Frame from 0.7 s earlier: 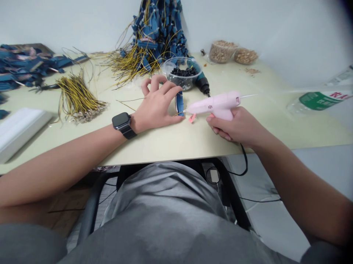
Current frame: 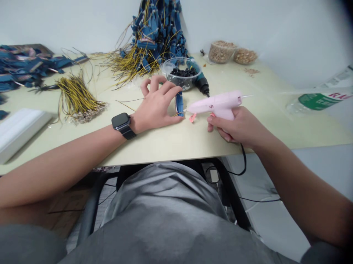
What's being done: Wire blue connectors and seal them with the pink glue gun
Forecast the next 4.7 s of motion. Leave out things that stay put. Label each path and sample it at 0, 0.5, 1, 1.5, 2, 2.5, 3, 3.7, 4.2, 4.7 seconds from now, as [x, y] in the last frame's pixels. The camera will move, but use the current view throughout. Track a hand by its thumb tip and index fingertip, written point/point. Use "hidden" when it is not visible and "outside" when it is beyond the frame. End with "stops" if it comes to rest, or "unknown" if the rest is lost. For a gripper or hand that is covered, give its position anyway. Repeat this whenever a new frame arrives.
pink glue gun: [220, 103] [222, 103] [217, 98] [214, 98] [219, 94] [222, 96] [216, 100] [216, 102] [275, 75] [266, 87]
blue connector with wires: [179, 103] [180, 104] [180, 103] [181, 104] [180, 105] [180, 104] [181, 105] [181, 105] [180, 104] [184, 112]
left hand: [187, 120]/[183, 92] [188, 121]/[185, 93] [189, 121]/[185, 91] [190, 121]/[186, 93] [188, 120]/[186, 93] [187, 120]/[185, 93] [189, 121]/[186, 93] [187, 121]/[187, 92] [184, 119]/[186, 92] [190, 129]/[186, 104]
right hand: [205, 120]/[210, 130] [207, 120]/[209, 129] [202, 115]/[205, 123] [196, 113]/[201, 123] [199, 112]/[205, 121] [203, 114]/[208, 122] [203, 116]/[207, 124] [203, 119]/[210, 124] [251, 94]/[247, 98] [250, 100]/[251, 107]

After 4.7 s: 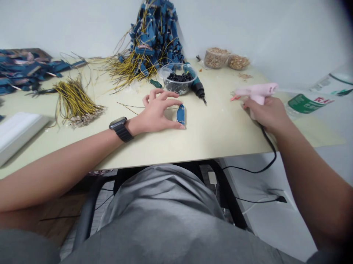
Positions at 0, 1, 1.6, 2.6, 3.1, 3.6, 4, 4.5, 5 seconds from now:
pink glue gun: [257, 92] [268, 89] [267, 90] [261, 91] [257, 95] stops
blue connector with wires: [181, 115] [229, 115] [224, 113] stops
left hand: [187, 131]/[183, 108] [233, 129]/[225, 108] [230, 129]/[223, 105] [207, 84]/[201, 79] [89, 94]/[95, 89] [4, 80]/[2, 81] outside outside unknown
right hand: [244, 103]/[245, 110] [242, 100]/[243, 108] [242, 99]/[242, 106] [244, 106]/[250, 100] unknown

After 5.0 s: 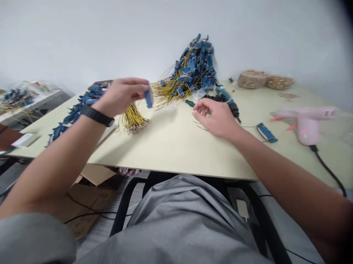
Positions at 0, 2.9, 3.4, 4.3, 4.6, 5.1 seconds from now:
yellow and black wire pair: hidden [126, 124] [160, 140] [165, 134] stops
right hand: [193, 113]/[194, 113] [193, 116]/[188, 117] [196, 113]/[190, 113] [192, 118]/[186, 113] [193, 118]/[185, 111] [191, 118]/[182, 110]

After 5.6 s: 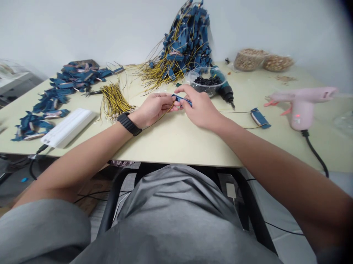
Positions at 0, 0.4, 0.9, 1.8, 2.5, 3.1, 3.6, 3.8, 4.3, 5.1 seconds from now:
blue connector: [183, 100] [185, 103] [188, 103] [189, 104] [190, 104] [188, 103] [188, 103] [188, 103] [190, 100] [190, 101]
yellow and black wire pair: [158, 120] [165, 117] [166, 117] [163, 127] [167, 119] [170, 118] [172, 115] hidden hidden hidden
left hand: [175, 99]/[177, 101] [182, 99]/[185, 99] [190, 96]/[187, 101] [183, 102]/[187, 104] [187, 101]/[185, 105] [185, 99]/[186, 106] [185, 99]/[187, 103] [188, 97]/[187, 103] [191, 97]/[190, 95] [192, 97]/[186, 98]
right hand: [181, 101]/[173, 94] [176, 87]/[177, 95] [175, 86]/[182, 96] [173, 89]/[182, 97] [176, 91]/[182, 97] [176, 92]/[181, 96] [178, 91]/[183, 97] [177, 92]/[182, 97] [179, 85]/[183, 92] [177, 88]/[183, 92]

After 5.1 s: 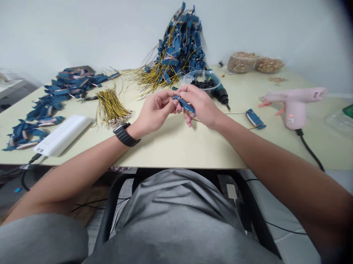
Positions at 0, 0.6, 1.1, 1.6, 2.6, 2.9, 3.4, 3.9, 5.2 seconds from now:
blue connector: [185, 104] [181, 100] [179, 101] [180, 99] [179, 103] [179, 102] [175, 105] [173, 101] [175, 106]
yellow and black wire pair: hidden hidden hidden hidden [160, 143] [160, 144] [183, 147] [174, 143] [176, 141]
left hand: [187, 101]/[182, 101] [176, 99]/[175, 102] [181, 96]/[178, 101] [182, 100]/[177, 97] [176, 107]/[175, 104] [176, 99]/[172, 106] [171, 95]/[180, 109] [167, 88]/[180, 100] [165, 93]/[182, 106]
right hand: [173, 92]/[178, 96] [177, 104]/[168, 96] [175, 101]/[172, 96] [175, 99]/[175, 95] [179, 103]/[171, 96] [176, 104]/[179, 101] [172, 107]/[178, 105] [185, 99]/[202, 101] unknown

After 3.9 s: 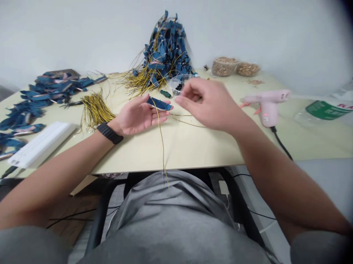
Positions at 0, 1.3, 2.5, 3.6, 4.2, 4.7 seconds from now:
pink glue gun: [269, 102] hidden [190, 92] stops
blue connector: [160, 104] [161, 110] [163, 117] stops
left hand: [153, 93]/[167, 103] [150, 97]/[169, 109] [151, 105]/[170, 117] stops

